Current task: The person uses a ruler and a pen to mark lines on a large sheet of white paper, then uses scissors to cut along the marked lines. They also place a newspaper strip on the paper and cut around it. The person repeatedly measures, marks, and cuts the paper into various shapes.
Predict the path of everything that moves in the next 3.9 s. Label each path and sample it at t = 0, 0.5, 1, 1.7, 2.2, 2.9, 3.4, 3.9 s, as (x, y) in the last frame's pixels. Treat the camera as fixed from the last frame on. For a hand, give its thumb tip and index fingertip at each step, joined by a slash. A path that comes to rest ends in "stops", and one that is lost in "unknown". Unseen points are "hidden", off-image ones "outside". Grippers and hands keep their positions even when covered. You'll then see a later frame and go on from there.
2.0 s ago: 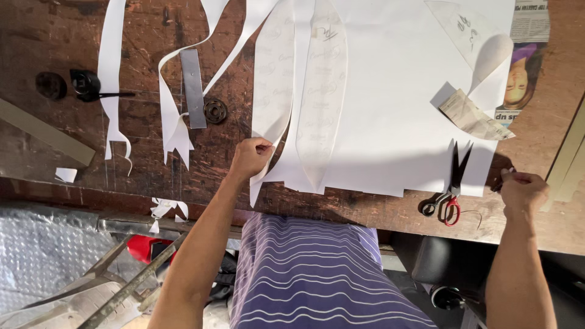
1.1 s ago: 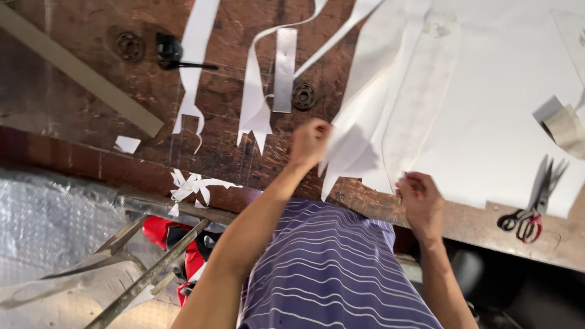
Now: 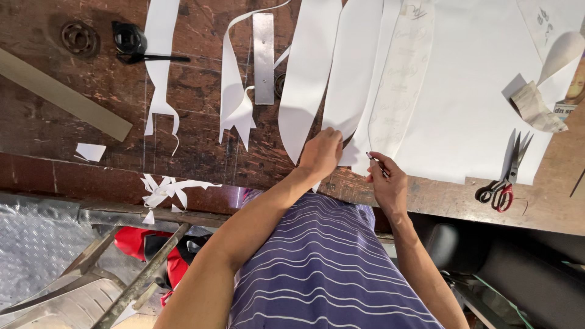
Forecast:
dark pen: (378, 164) (353, 152) (306, 140) (305, 134) (335, 123) (363, 139) (359, 121) (338, 95)
leaf-shaped white cutout: (307, 73) (307, 73) (307, 73) (307, 73) (307, 73) (303, 66) (294, 54) outside
leaf-shaped white cutout: (352, 71) (310, 72) (298, 61) (298, 61) (298, 61) (306, 62) (297, 51) outside
left hand: (340, 143)/(338, 141) (291, 138)/(281, 130) (292, 149)/(286, 117) (290, 146)/(284, 112) (285, 130)/(277, 105) (291, 49)/(290, 33) (283, 61)/(289, 17) outside
right hand: (372, 162)/(370, 154) (347, 153)/(344, 139) (301, 141)/(299, 135) (302, 134)/(302, 130) (325, 120)/(324, 117) (356, 135)/(355, 128) (350, 119)/(351, 110) (332, 90)/(331, 84)

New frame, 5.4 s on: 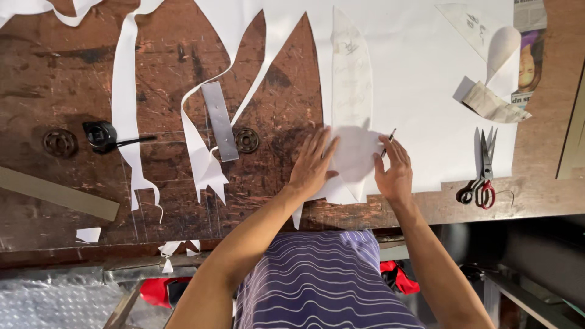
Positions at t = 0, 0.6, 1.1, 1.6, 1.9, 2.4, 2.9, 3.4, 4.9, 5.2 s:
red and black scissors: (482, 175) (482, 175) (481, 170) (499, 174) stops
dark pen: (388, 143) (482, 158) (484, 170) (422, 130) (367, 114) (363, 112) (363, 111) (364, 111) hidden (352, 131)
round metal bearing: (246, 140) (246, 140) (246, 140) (246, 140) (246, 140) (246, 140) (246, 140) (246, 140) (284, 127) (342, 147)
short flat metal plate: (220, 121) (220, 121) (220, 121) (220, 121) (220, 121) (220, 121) (220, 121) (220, 121) (217, 104) (221, 102)
curved paper template with writing: (352, 105) (352, 105) (335, 103) (343, 109) (344, 103) (344, 108) (346, 114) (346, 114) (338, 99) (338, 99)
left hand: (339, 174)/(337, 136) (336, 160)/(327, 141) (333, 155)/(316, 139) (333, 153)/(321, 139) (332, 153)/(323, 150) (332, 153)/(324, 152) (331, 153)/(324, 153) (331, 152)/(323, 153) (230, 113)/(209, 102) (232, 112)/(208, 103)
right hand: (376, 154)/(382, 137) (459, 161)/(482, 148) (475, 171)/(496, 164) (416, 143)/(424, 129) (357, 137)/(363, 110) (353, 138)/(356, 110) (354, 138)/(356, 110) (354, 136)/(356, 109) (272, 139)/(273, 111) (327, 154)/(337, 130)

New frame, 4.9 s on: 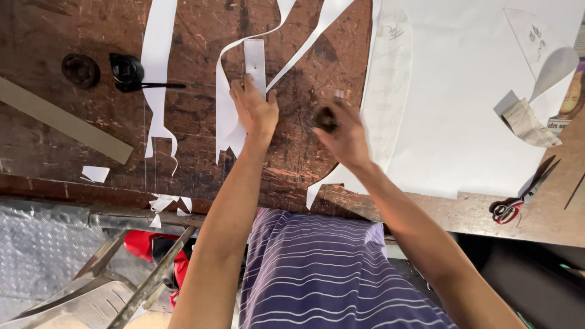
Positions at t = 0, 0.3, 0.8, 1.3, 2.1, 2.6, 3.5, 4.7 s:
red and black scissors: (522, 196) (522, 196) (522, 196) (522, 196) (522, 196) (515, 212) (388, 252) (383, 243)
dark pen: hidden (396, 138) (478, 168) (557, 188) (541, 186) stops
round metal bearing: (324, 119) (379, 152) (368, 160) stops
short flat metal plate: (256, 78) (264, 77) (249, 85) (379, 65) (392, 66) (405, 75) (384, 113) (384, 113)
left hand: (271, 92)/(251, 76) (272, 91)/(250, 76) (257, 88)/(215, 77) (367, 81)/(359, 66) (390, 80)/(377, 64) (404, 84)/(395, 63) (352, 200)/(366, 200) (353, 199)/(369, 196)
right hand: (316, 132)/(325, 103) (367, 159)/(385, 137) (456, 174)/(477, 161) (539, 189)/(555, 183) (492, 202)/(514, 195) (485, 221)/(509, 219) (387, 280)/(380, 261) (376, 266)/(379, 258)

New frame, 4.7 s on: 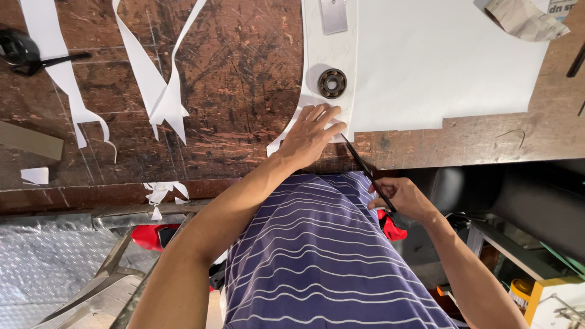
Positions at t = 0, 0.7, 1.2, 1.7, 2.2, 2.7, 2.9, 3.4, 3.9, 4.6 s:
red and black scissors: (370, 177) (364, 168) (361, 164) (354, 160) (350, 157) (345, 151) (342, 148) (337, 144) (327, 142) (321, 127)
large white sheet: (425, 53) (425, 53) (425, 53) (425, 53) (425, 53) (425, 53) (425, 53) (429, 52) (429, 49) (431, 31)
left hand: (326, 133)/(344, 126) (328, 142)/(344, 127) (327, 143)/(346, 106) (325, 145)/(316, 128) (325, 147)/(318, 136) (317, 134)/(310, 128) (309, 125)/(301, 112) (307, 116)/(300, 113) stops
right hand: (368, 206)/(372, 196) (361, 198)/(366, 188) (359, 196)/(364, 185) (352, 193)/(357, 183) (345, 189)/(353, 180) (336, 181)/(344, 173) (332, 179)/(341, 172) (326, 176)/(336, 170) (314, 169)/(322, 165) (305, 153)/(312, 148)

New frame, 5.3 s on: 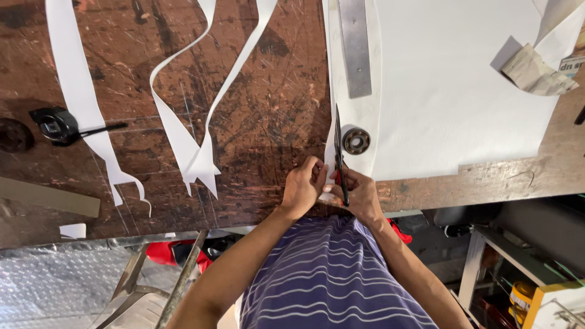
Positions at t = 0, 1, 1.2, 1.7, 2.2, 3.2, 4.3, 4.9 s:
red and black scissors: (339, 155) (338, 115) (337, 100) (337, 85) (335, 55) (331, 16) (371, 228) (366, 199)
large white sheet: (446, 87) (447, 63) (447, 63) (448, 58) (445, 54) (440, 50) (475, 87) (475, 87)
left hand: (326, 170)/(320, 170) (325, 176)/(322, 171) (326, 177)/(321, 173) (327, 183)/(323, 178) (325, 184)/(322, 180) (325, 185)/(322, 183) (360, 145)/(373, 110) (363, 148)/(371, 107)
right hand: (326, 189)/(332, 181) (325, 147)/(330, 142) (324, 134)/(329, 131) (321, 115)/(326, 111) (318, 90)/(325, 89) (314, 46)/(322, 51) (371, 248)/(367, 241) (352, 226)/(356, 215)

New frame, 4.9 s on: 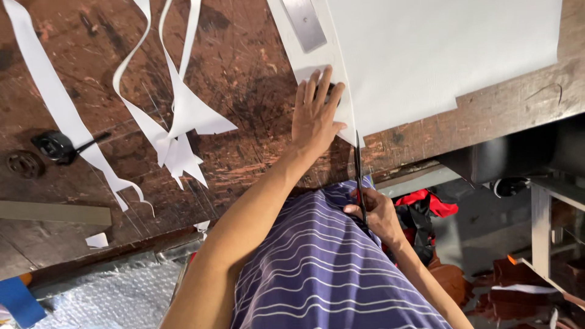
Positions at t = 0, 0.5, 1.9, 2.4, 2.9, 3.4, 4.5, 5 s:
red and black scissors: (359, 181) (360, 183) (365, 150) (364, 135) (365, 114) (362, 87) (360, 45) (367, 38)
left hand: (345, 129)/(342, 86) (346, 129)/(342, 84) (349, 131)/(333, 106) (350, 129)/(336, 105) (348, 126)/(335, 105) (340, 120)/(337, 101) outside outside
right hand: (345, 210)/(354, 198) (345, 210)/(352, 201) (349, 180)/(357, 174) (350, 167)/(359, 160) (350, 145)/(360, 139) (349, 124)/(358, 114) (347, 86)/(356, 79) (355, 78)/(362, 71)

